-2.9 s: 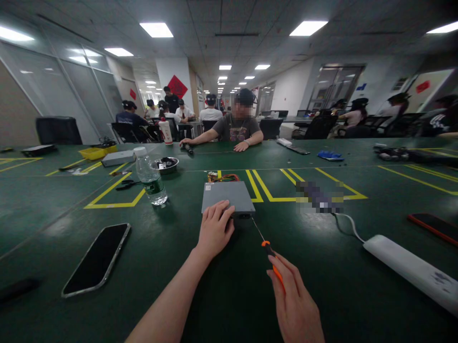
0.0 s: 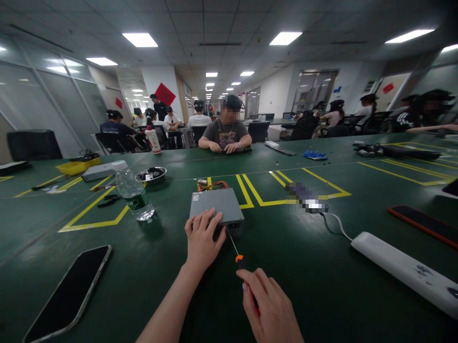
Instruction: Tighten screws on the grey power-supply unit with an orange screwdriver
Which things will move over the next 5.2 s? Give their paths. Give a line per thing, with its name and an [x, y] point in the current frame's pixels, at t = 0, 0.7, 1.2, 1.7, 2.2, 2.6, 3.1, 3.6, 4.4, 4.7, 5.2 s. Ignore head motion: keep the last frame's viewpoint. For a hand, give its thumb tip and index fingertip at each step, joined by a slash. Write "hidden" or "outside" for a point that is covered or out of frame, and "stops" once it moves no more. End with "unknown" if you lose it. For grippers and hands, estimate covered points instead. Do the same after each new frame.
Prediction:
orange and black screwdriver: [241, 262] [237, 262] [234, 262] [233, 263] [234, 261] [236, 261] [235, 262] [235, 262] [236, 264] [242, 264] [257, 257]
right hand: [249, 285]/[238, 275] [242, 298]/[229, 291] [240, 312]/[231, 297] [237, 325]/[232, 306] [240, 320]/[239, 305] [240, 326]/[242, 303] [240, 329]/[236, 299] [239, 323]/[231, 297] [236, 317]/[244, 304] [248, 314]/[253, 302] [269, 297]/[271, 289]

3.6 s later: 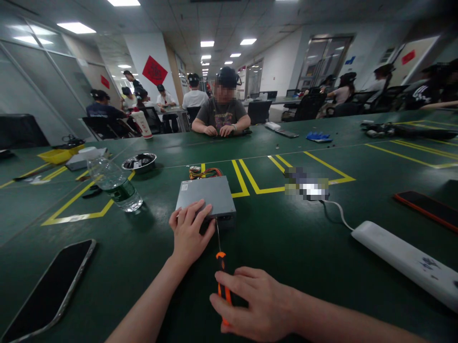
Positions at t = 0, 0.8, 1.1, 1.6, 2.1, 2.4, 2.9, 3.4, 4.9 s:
orange and black screwdriver: [222, 260] [224, 261] [230, 264] [247, 255] [249, 252] [243, 257] [243, 257] [243, 258] [238, 260]
right hand: [223, 331]/[215, 300] [220, 320]/[230, 305] [232, 322]/[239, 307] [257, 303]/[260, 291] [260, 293]/[259, 283] [247, 296]/[241, 292] [249, 316]/[253, 298] [251, 338]/[246, 292] [244, 324]/[234, 297]

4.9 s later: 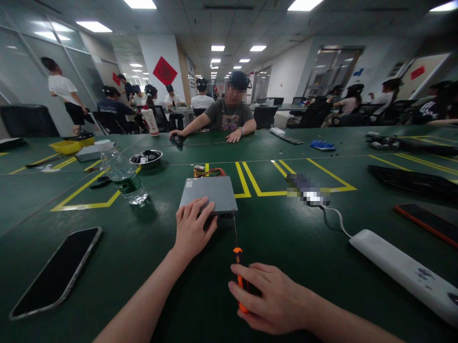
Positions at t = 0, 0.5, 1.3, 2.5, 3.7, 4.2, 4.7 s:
orange and black screwdriver: [238, 255] [240, 254] [238, 255] [239, 255] [242, 254] [229, 256] [227, 264]
right hand: [241, 314]/[232, 289] [242, 312]/[231, 287] [241, 321]/[237, 291] [241, 317]/[235, 289] [244, 318]/[246, 285] [228, 320]/[234, 290] [226, 327]/[230, 294]

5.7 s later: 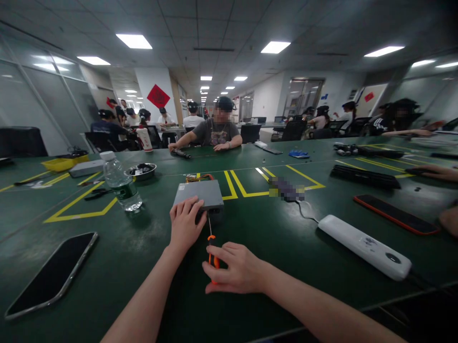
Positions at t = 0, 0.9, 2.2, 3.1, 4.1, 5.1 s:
right hand: [207, 294]/[207, 268] [207, 286]/[204, 261] [208, 279]/[204, 265] [208, 280]/[208, 267] [208, 281]/[208, 261] [214, 251]/[210, 239]

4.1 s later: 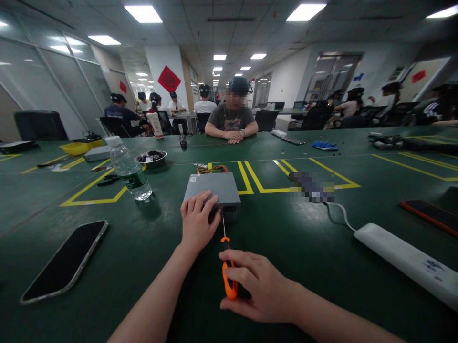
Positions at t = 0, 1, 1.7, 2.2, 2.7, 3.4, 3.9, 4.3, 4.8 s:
orange and black screwdriver: [226, 244] [228, 242] [229, 243] [231, 246] [225, 244] [234, 242] [251, 246] stops
right hand: [226, 305]/[224, 276] [230, 263]/[226, 246] [235, 263]/[228, 254] [239, 263]/[230, 256] [231, 268]/[224, 255] [235, 259]/[237, 256] [257, 264]/[255, 258] stops

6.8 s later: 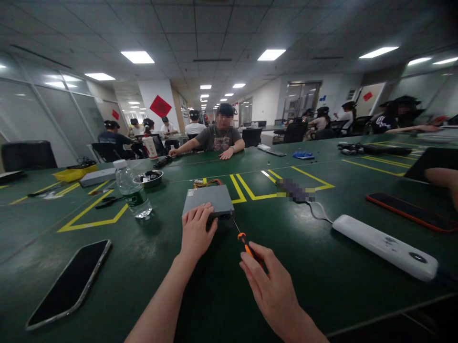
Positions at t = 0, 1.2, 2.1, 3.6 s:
right hand: [248, 262]/[241, 253] [243, 269]/[233, 259] [246, 266]/[236, 259] [246, 262]/[240, 248]

